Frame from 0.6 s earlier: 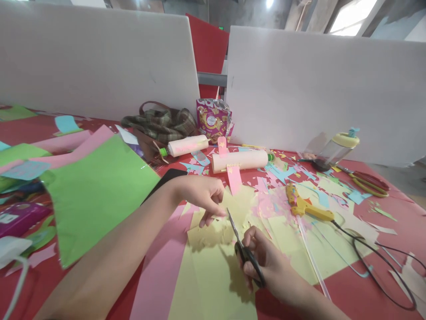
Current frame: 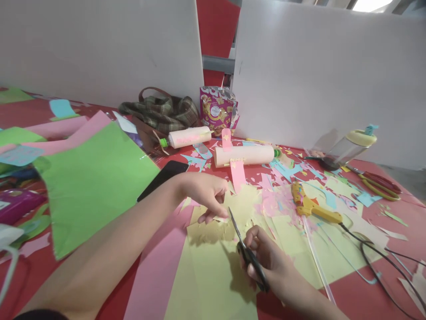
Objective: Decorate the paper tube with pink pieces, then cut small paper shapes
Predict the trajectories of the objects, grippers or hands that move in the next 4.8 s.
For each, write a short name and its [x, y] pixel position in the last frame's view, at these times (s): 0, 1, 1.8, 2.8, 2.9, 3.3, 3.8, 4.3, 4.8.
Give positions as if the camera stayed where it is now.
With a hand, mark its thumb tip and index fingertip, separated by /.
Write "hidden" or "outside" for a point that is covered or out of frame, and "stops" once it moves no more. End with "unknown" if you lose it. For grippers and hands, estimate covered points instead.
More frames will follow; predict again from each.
black-handled scissors: [244, 248] [247, 244] [252, 242] [277, 221] stops
small yellow paper piece: hidden hidden [238, 214] [258, 227] stops
left hand: [227, 221]/[212, 225] [230, 212]/[215, 210] [239, 220]/[229, 223] [257, 227]/[246, 234] [261, 228]/[249, 238] [259, 221]/[252, 239] [253, 230]/[249, 250] [257, 235]/[255, 253] [259, 226]/[252, 244]
right hand: [248, 267]/[251, 252] [253, 258]/[255, 248] [259, 257]/[256, 248] [264, 227]/[273, 226] [265, 227]/[274, 224] stops

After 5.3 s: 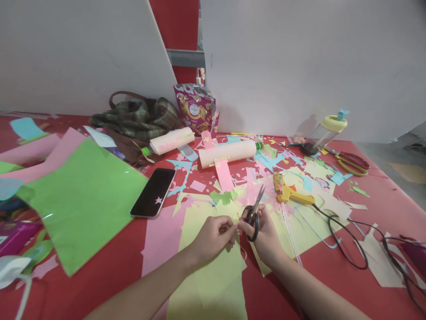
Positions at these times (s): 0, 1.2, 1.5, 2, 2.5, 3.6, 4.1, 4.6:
left hand: [239, 226]/[235, 240] [241, 229]/[240, 249] [239, 224]/[239, 244] [239, 224]/[239, 241] [239, 223]/[240, 239] [239, 224]/[240, 242] [236, 225]/[235, 244] [236, 223]/[232, 239]
right hand: [242, 222]/[254, 217] [242, 223]/[255, 217] [248, 216]/[257, 214] [242, 222]/[254, 217] stops

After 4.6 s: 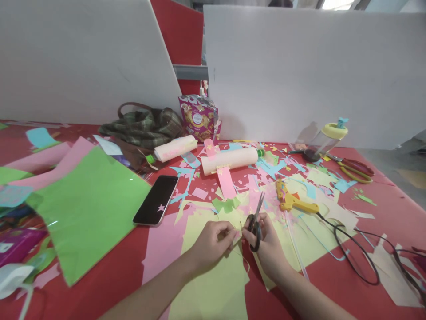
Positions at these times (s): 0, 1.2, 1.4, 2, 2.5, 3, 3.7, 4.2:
left hand: [238, 232]/[235, 249] [241, 235]/[236, 252] [240, 234]/[236, 251] [240, 235]/[234, 253] [243, 231]/[240, 253] [244, 231]/[243, 253] stops

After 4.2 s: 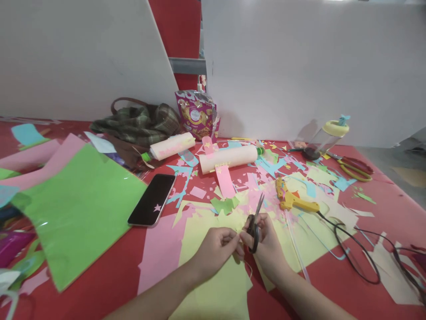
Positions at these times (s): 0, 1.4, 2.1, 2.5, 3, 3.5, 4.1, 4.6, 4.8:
black-handled scissors: [254, 225] [255, 225] [251, 229] [252, 229] [247, 235] [254, 225] [239, 231] stops
small yellow paper piece: [240, 234] [241, 233] [238, 239] [239, 240] [238, 249] [231, 219] [228, 197] [232, 204] [233, 204]
left hand: [243, 235]/[244, 253] [243, 237]/[244, 252] [243, 242]/[236, 260] [242, 242]/[232, 257] [237, 255]/[224, 265] [230, 225]/[221, 236] [225, 198]/[216, 209] [229, 205]/[225, 218] [229, 206]/[227, 218]
right hand: [243, 231]/[257, 227] [245, 234]/[259, 227] [244, 243]/[255, 231] [242, 242]/[255, 231] [238, 255]/[250, 236] [249, 233]/[256, 228] [244, 244]/[240, 237] [246, 244]/[240, 240] [248, 245]/[243, 240]

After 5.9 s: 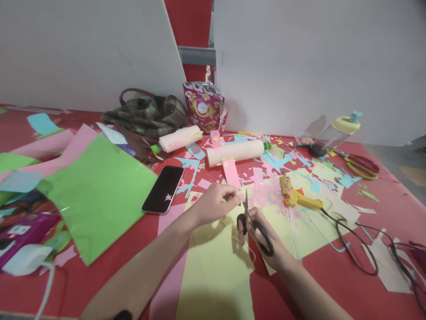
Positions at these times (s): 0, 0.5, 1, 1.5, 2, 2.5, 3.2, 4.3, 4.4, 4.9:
left hand: [241, 198]/[238, 208] [241, 198]/[238, 209] [243, 197]/[240, 208] [244, 196]/[239, 210] [242, 198]/[238, 210] [238, 199]/[232, 210] [239, 201]/[228, 210] [244, 201]/[232, 213] [244, 201]/[234, 214] [249, 200]/[237, 216]

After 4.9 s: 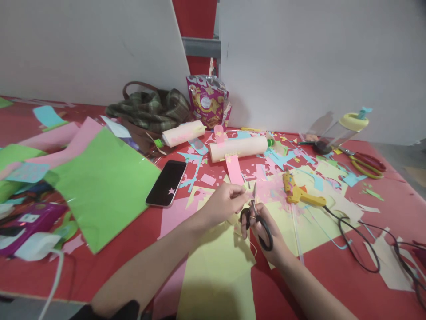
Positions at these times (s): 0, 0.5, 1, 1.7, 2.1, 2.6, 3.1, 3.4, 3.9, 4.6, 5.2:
black-handled scissors: [254, 216] [253, 216] [253, 216] [253, 217] [254, 218] [254, 218] [253, 217] [253, 217] [268, 206] [263, 209] [268, 206]
small yellow paper piece: [251, 194] [251, 194] [251, 195] [254, 196] [255, 197] [255, 197] [254, 196] [252, 196] [255, 208] [250, 217] [254, 209]
left hand: [252, 195]/[240, 210] [254, 194]/[246, 212] [254, 195]/[244, 211] [256, 197]/[247, 213] [256, 199]/[250, 214] [256, 198]/[249, 214] [255, 198]/[245, 213] [252, 197]/[244, 211] [253, 211]/[243, 219] [246, 218]/[240, 225] [251, 208]/[246, 212]
right hand: [258, 223]/[255, 220] [257, 222]/[255, 220] [252, 221]/[252, 220] [252, 221]/[252, 220] [252, 221]/[251, 219] [253, 221]/[253, 220] [252, 220]/[252, 221] [252, 219]/[252, 221] [258, 212]/[266, 210] [250, 218]/[262, 210] [255, 212]/[266, 206]

